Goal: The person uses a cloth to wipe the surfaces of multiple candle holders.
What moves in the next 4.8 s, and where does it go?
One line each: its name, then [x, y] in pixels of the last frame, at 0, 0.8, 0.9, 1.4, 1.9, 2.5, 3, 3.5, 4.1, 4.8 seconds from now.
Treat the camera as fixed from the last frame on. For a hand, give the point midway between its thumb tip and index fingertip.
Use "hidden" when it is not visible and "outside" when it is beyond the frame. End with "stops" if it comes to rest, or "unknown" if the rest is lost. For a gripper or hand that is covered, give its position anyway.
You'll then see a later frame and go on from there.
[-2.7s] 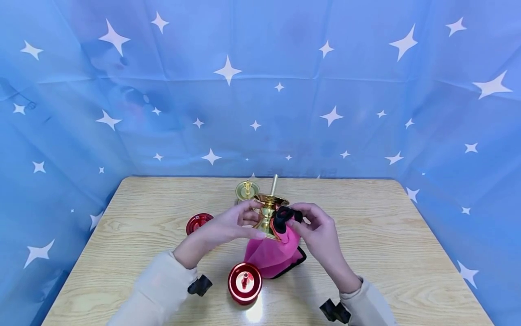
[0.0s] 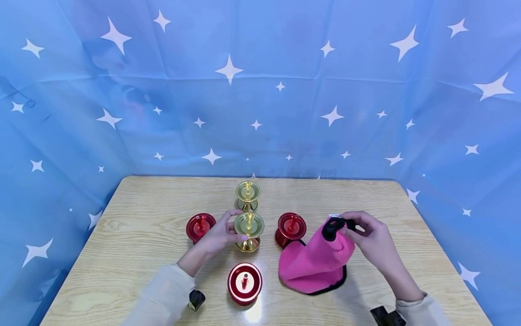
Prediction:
gold candle holder: [247, 196] [247, 196] [247, 196] [247, 196] [243, 200] [243, 188] [266, 196] [283, 217] [281, 225] [278, 232]
pink cloth with black trim: [317, 259] [326, 260] [326, 260] [326, 261] [325, 262] [326, 259] [333, 224] [316, 230] [307, 245] [303, 247]
left hand: [252, 225] [247, 227] [244, 222] [242, 201] [243, 197] [243, 184] [266, 191] [284, 210] [284, 217] [283, 226]
right hand: [347, 223] [356, 224] [355, 224] [351, 228] [350, 230] [352, 223] [356, 206] [325, 217] [302, 225] [300, 231]

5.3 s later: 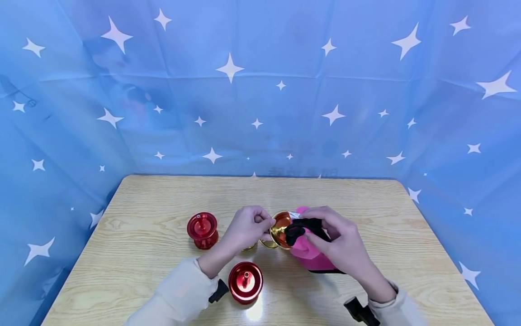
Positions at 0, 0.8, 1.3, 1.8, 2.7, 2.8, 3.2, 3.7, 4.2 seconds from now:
gold candle holder: [279, 231] [274, 234] [274, 237] [275, 225] [274, 230] [276, 235] [276, 236] [275, 228] [277, 246]
pink cloth with black trim: [309, 245] [303, 249] [301, 249] [309, 244] [301, 252] [303, 253] [303, 253] [300, 252] [304, 251]
left hand: [280, 224] [281, 220] [281, 223] [274, 213] [276, 218] [278, 222] [278, 222] [275, 216] [283, 229]
right hand: [310, 228] [298, 231] [296, 234] [317, 221] [306, 228] [306, 225] [303, 223] [304, 226] [301, 227]

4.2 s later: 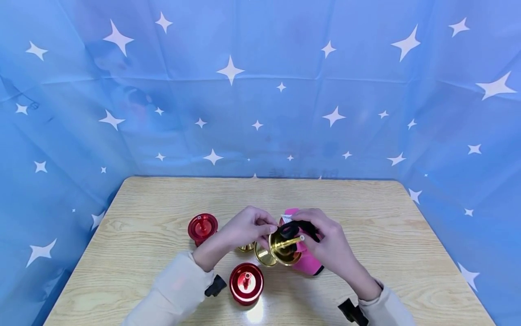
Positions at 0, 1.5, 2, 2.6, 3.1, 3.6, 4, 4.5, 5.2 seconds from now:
gold candle holder: [278, 247] [275, 227] [275, 230] [276, 246] [272, 227] [274, 223] [276, 246] [266, 209] [278, 214]
left hand: [284, 230] [273, 222] [278, 218] [281, 231] [272, 216] [276, 214] [284, 227] [263, 200] [280, 205]
right hand: [301, 227] [302, 228] [301, 227] [295, 228] [302, 223] [301, 221] [298, 221] [313, 215] [305, 220]

